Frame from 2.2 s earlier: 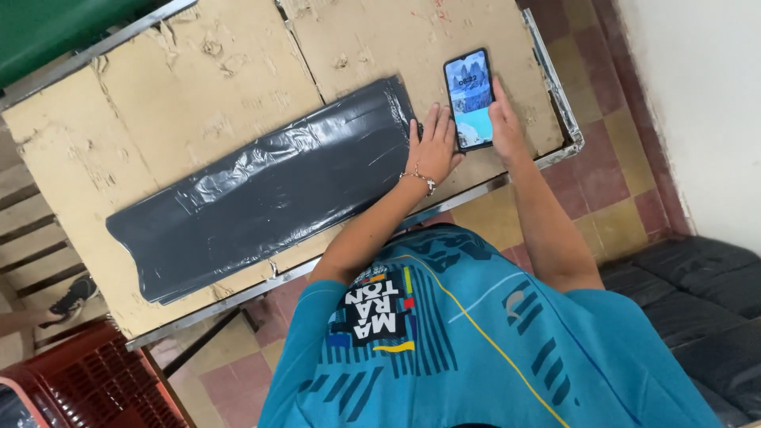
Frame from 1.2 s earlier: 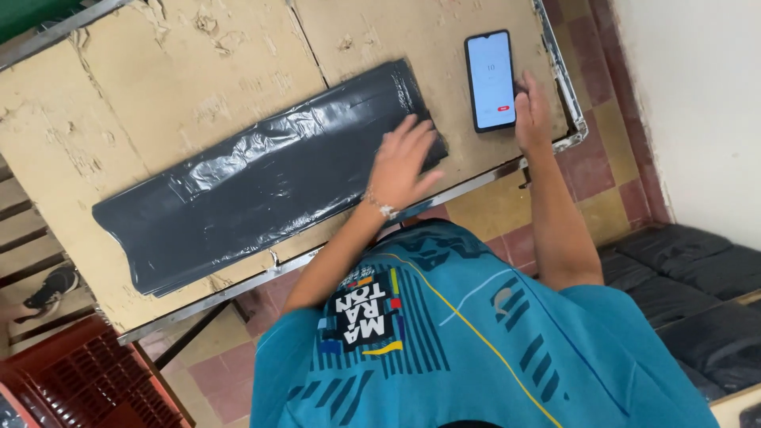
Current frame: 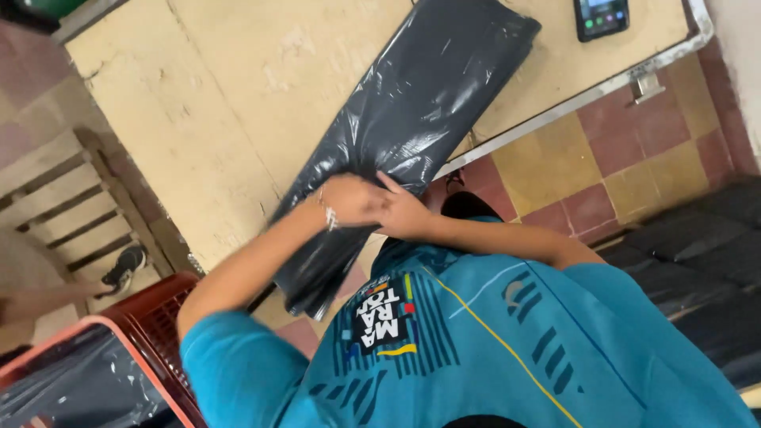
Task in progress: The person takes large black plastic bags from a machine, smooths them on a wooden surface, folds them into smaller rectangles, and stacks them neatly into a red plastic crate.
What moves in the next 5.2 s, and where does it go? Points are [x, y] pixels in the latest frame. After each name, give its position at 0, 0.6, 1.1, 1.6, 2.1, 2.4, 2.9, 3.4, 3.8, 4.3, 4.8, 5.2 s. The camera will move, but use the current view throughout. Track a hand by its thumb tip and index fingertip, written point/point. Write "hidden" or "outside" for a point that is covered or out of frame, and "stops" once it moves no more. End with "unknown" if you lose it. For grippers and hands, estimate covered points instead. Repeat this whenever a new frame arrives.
stack of black plastic bags: [398, 137] [472, 79] [456, 79] [468, 64] [448, 87] [454, 87] [417, 71] [397, 96] [393, 95] [393, 93] [396, 88] [397, 87]
left hand: [387, 214]/[378, 205] [370, 111]/[371, 123] [362, 126]/[359, 137] [439, 121]/[419, 85] [425, 49]/[392, 26] [427, 52]/[410, 41] [354, 86]/[335, 88] [351, 89]/[320, 89] [349, 90]/[317, 90] [350, 90]/[318, 89] stops
right hand: [368, 234]/[358, 205] [481, 122]/[446, 136] [482, 128]/[459, 149] [468, 158]/[455, 123] outside [545, 60]/[578, 8] [448, 22]/outside outside [626, 43]/[611, 34] [648, 20]/[641, 4] [639, 12]/[618, 3] [643, 20]/[622, 9]

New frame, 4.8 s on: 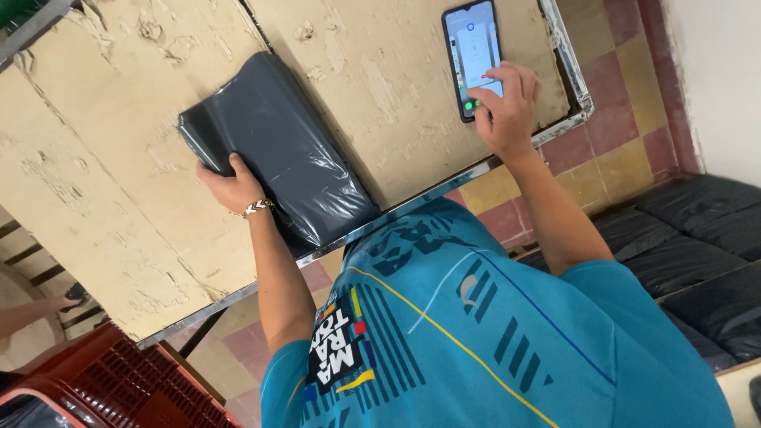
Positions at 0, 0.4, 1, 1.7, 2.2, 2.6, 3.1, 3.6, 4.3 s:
right hand: [493, 99]/[470, 93] [494, 111]/[471, 103] [509, 85]/[507, 61] [513, 82]/[499, 60] [508, 68]/[486, 51] [510, 75]/[488, 63] [511, 83]/[489, 74] [503, 89]/[478, 83] [519, 81]/[508, 63]

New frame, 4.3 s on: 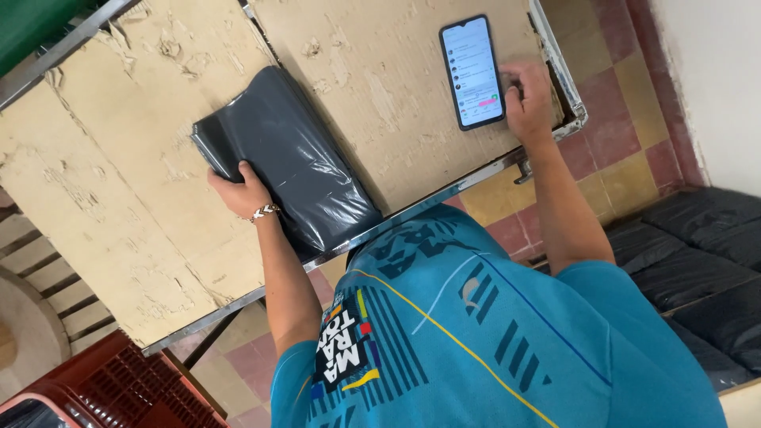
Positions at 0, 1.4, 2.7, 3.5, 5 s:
right hand: [513, 89]/[502, 71] [509, 58]/[486, 50] [513, 112]/[491, 109] [507, 70]/[488, 56] [506, 67]/[485, 57]

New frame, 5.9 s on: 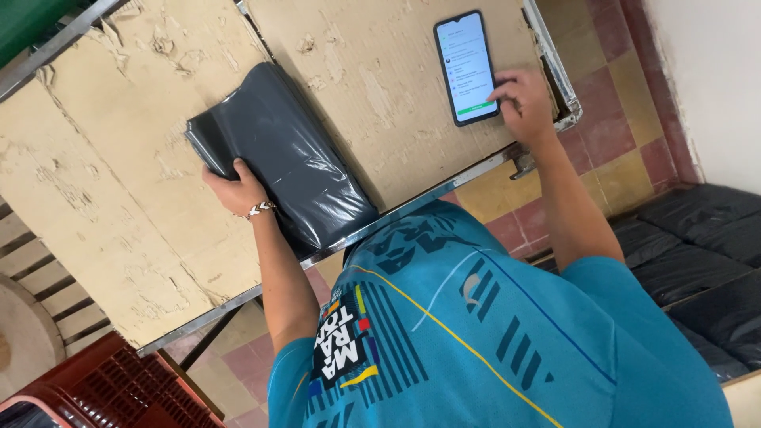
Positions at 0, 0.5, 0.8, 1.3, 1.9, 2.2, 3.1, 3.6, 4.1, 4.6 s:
stack of black plastic bags: [284, 159] [286, 160] [286, 159] [285, 161] [286, 161] [287, 160] outside outside outside outside
left hand: [234, 163]/[205, 166] [240, 159]/[205, 164] [241, 159]/[206, 166] [238, 163]/[208, 167] [236, 163]/[208, 167] [237, 163]/[210, 165] outside outside outside outside
right hand: [506, 96]/[492, 101] [512, 114]/[491, 116] [510, 111]/[490, 114] [508, 111]/[493, 108] [500, 96]/[483, 81] [498, 83]/[483, 61] [186, 311]/[162, 294] outside outside [147, 312]/[138, 296]

